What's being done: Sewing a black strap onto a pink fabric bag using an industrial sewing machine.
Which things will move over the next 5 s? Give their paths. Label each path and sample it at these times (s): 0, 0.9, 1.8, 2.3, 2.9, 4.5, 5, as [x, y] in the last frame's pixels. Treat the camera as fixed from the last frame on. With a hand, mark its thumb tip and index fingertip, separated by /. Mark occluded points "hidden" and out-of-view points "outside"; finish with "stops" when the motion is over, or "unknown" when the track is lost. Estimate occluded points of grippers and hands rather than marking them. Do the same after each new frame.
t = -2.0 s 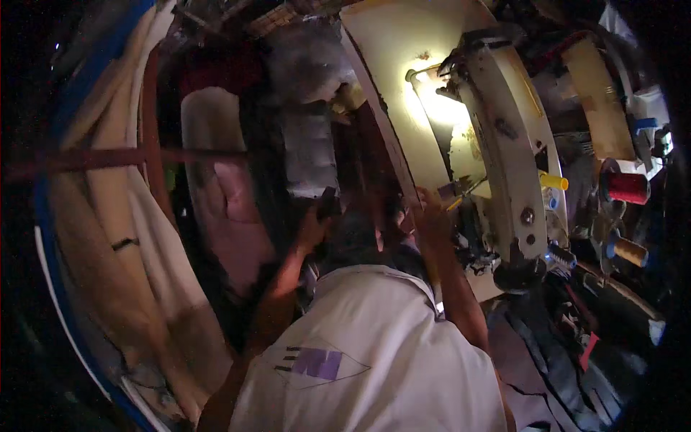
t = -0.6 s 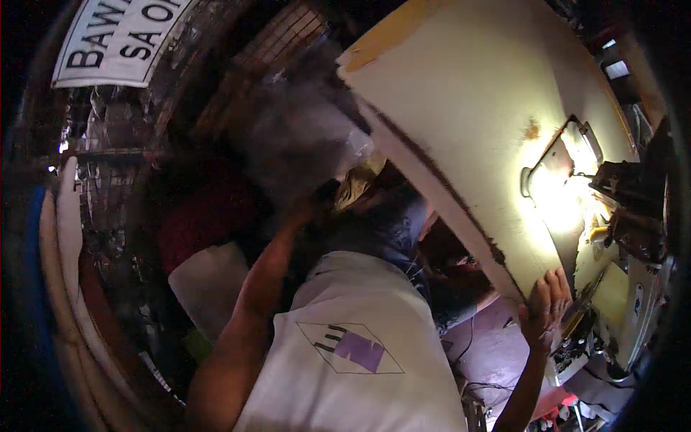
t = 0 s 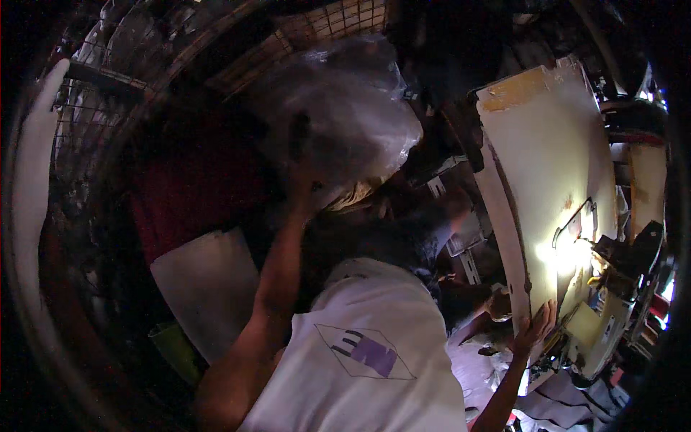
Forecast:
black strap: [299, 135] hidden [530, 110] [550, 233] [555, 240] [557, 248] [557, 249]
left hand: [310, 154]/[302, 146] [287, 168]/[279, 166] [502, 139]/[506, 125] [529, 219]/[553, 203] [554, 202]/[555, 197] [556, 160]/[552, 153] [554, 153]/[552, 147]
right hand: [528, 317]/[548, 304] [529, 317]/[548, 303] [521, 313]/[545, 304] [535, 299]/[553, 293] [563, 272]/[563, 268] [551, 316]/[551, 312] [538, 317]/[547, 317]

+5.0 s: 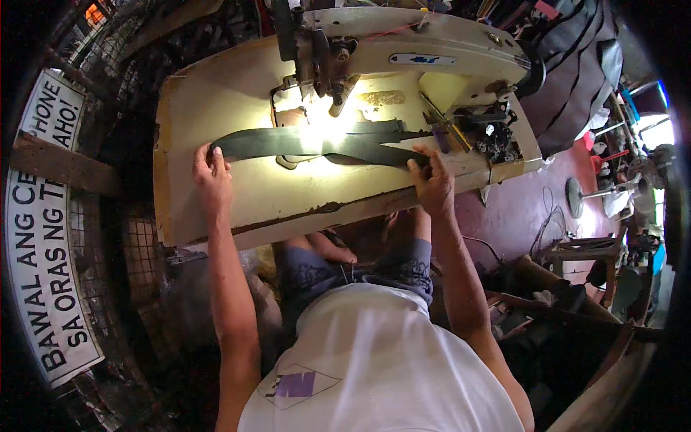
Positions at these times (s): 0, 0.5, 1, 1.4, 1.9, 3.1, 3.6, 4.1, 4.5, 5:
black strap: [318, 143] [302, 156] [277, 151] [267, 174] [259, 169] [269, 157] [270, 160] [400, 263] [398, 238] [395, 215]
left hand: [218, 148]/[218, 143] [191, 158]/[192, 154] [175, 171]/[172, 170] [214, 168]/[199, 156] [343, 174]/[341, 152] [305, 166]/[293, 167] [263, 214]/[252, 207] [333, 280]/[332, 268] [433, 282]/[430, 275] [466, 253]/[469, 247]
right hand: [412, 163]/[418, 147] [397, 167]/[409, 147] [365, 155]/[376, 133] [374, 168]/[371, 162] [370, 163]/[371, 152] [363, 171]/[371, 163] [373, 170]/[372, 159] [494, 257]/[493, 253] [474, 336]/[476, 335] [412, 362]/[416, 361]

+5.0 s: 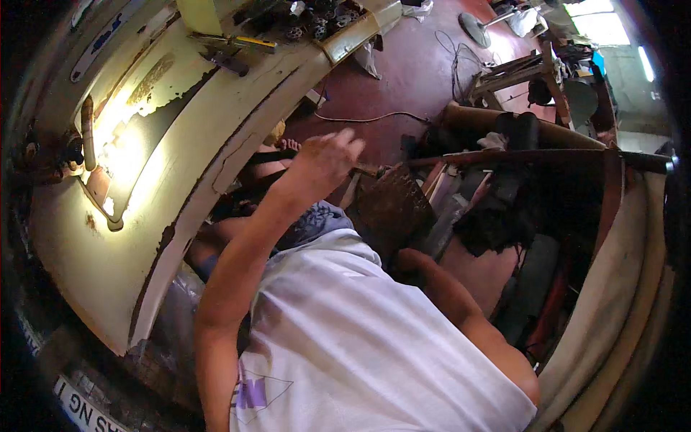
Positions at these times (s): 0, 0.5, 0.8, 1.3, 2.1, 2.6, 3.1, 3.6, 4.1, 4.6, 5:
black strap: [272, 157] [269, 165] [296, 177] [404, 182] [430, 199] [378, 184] [259, 239] [240, 247] [198, 126] [199, 100] [197, 101]
left hand: [355, 160]/[355, 151] [332, 156]/[333, 152] [377, 159]/[380, 153] [406, 147]/[409, 142] [363, 184]/[360, 178] [327, 239]/[323, 221] [160, 357]/[151, 352] [226, 305]/[216, 298] [122, 184]/[94, 171] [157, 200]/[130, 193] [133, 194]/[108, 183]
right hand: [397, 272]/[401, 268] [402, 258]/[405, 256] [434, 235]/[433, 236] [490, 198]/[489, 205] [532, 195]/[526, 195] [486, 130]/[484, 136] [434, 95]/[436, 93] [303, 165]/[281, 126] [215, 120]/[215, 115] [221, 93]/[223, 92] [221, 93]/[221, 92]

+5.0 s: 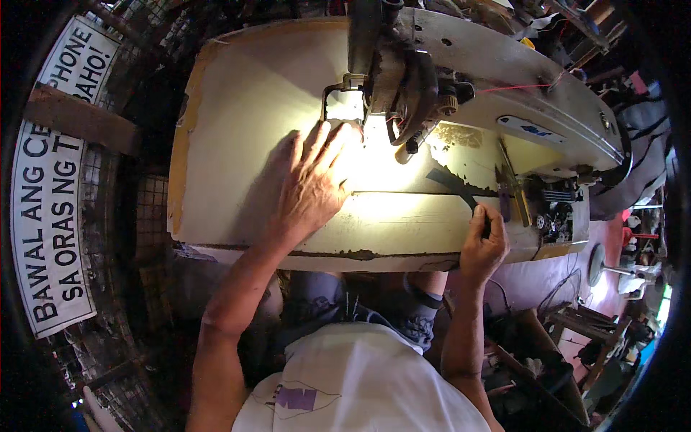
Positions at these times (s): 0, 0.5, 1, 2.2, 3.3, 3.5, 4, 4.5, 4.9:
black strap: [462, 190] [462, 192] [492, 166] [491, 171] [489, 172] [495, 170] [497, 161] [487, 174] [481, 183]
pink fabric bag: hidden hidden [168, 391] [168, 391] [165, 407] [127, 422] [169, 398] [126, 423] [121, 257]
left hand: [358, 181]/[347, 144] [348, 167]/[337, 135] [300, 222]/[262, 192] [190, 364]/[184, 363] [140, 376]/[138, 373] [126, 382]/[125, 380] [169, 400]/[167, 401] [136, 373]/[132, 366] unknown
right hand: [481, 210]/[480, 207] [480, 210]/[480, 207] [503, 191]/[506, 185] [500, 192]/[501, 191] [496, 188]/[496, 187] [502, 179]/[501, 175] [505, 174]/[507, 170] [493, 189]/[492, 188] [484, 197]/[484, 196]

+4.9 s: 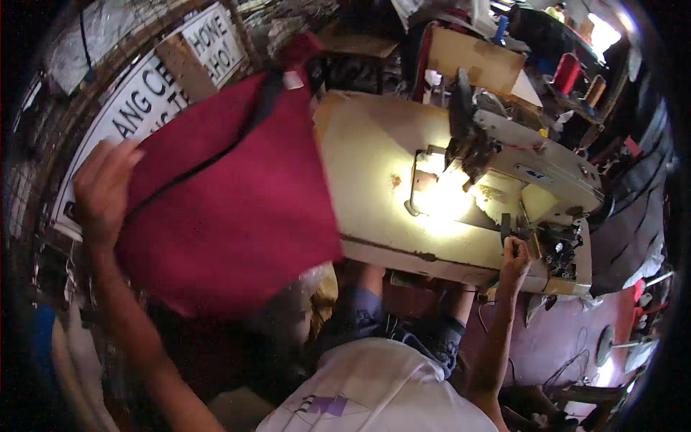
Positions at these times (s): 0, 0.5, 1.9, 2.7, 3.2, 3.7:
black strap: [506, 230] [502, 234] [413, 243] [497, 241] [476, 227] [474, 225]
pink fabric bag: [238, 200] [346, 210] [332, 234] stops
left hand: [130, 158]/[134, 148] [387, 145]/[385, 129] [404, 179]/[401, 178] [418, 201]/[421, 191] [431, 205]/[434, 195] [424, 197]/[427, 190]
right hand: [508, 240]/[508, 241] [504, 246]/[503, 248] [412, 253]/[413, 245] [502, 237]/[496, 239] [480, 232]/[482, 226] [472, 230]/[480, 221]

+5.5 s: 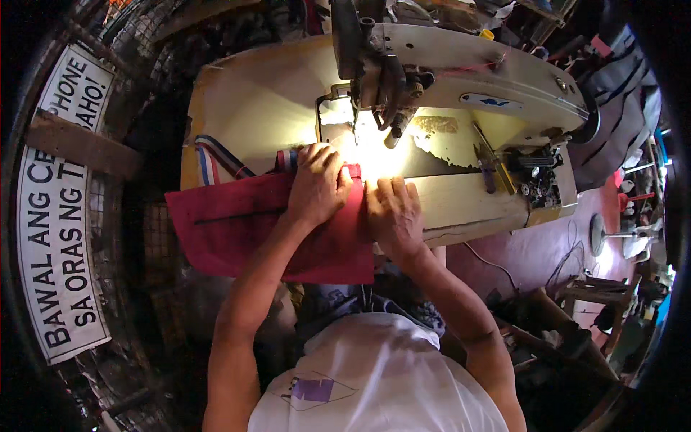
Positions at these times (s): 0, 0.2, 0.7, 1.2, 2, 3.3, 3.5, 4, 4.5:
black strap: [367, 211] [368, 207] [378, 189] [375, 184] [377, 186] [370, 180] [369, 179] [366, 179] [377, 190]
left hand: [344, 169]/[342, 160] [342, 172]/[342, 159] [336, 168]/[338, 159] [356, 171]/[355, 160] [363, 180]/[360, 159] [359, 188]/[367, 166] stops
right hand: [377, 208]/[374, 193] [375, 209]/[377, 194] [385, 184]/[386, 186] [378, 195]/[379, 197] [380, 197]/[383, 191] [375, 197]/[374, 180] [374, 199]/[374, 181] [375, 205]/[373, 179] [385, 177]/[374, 157]

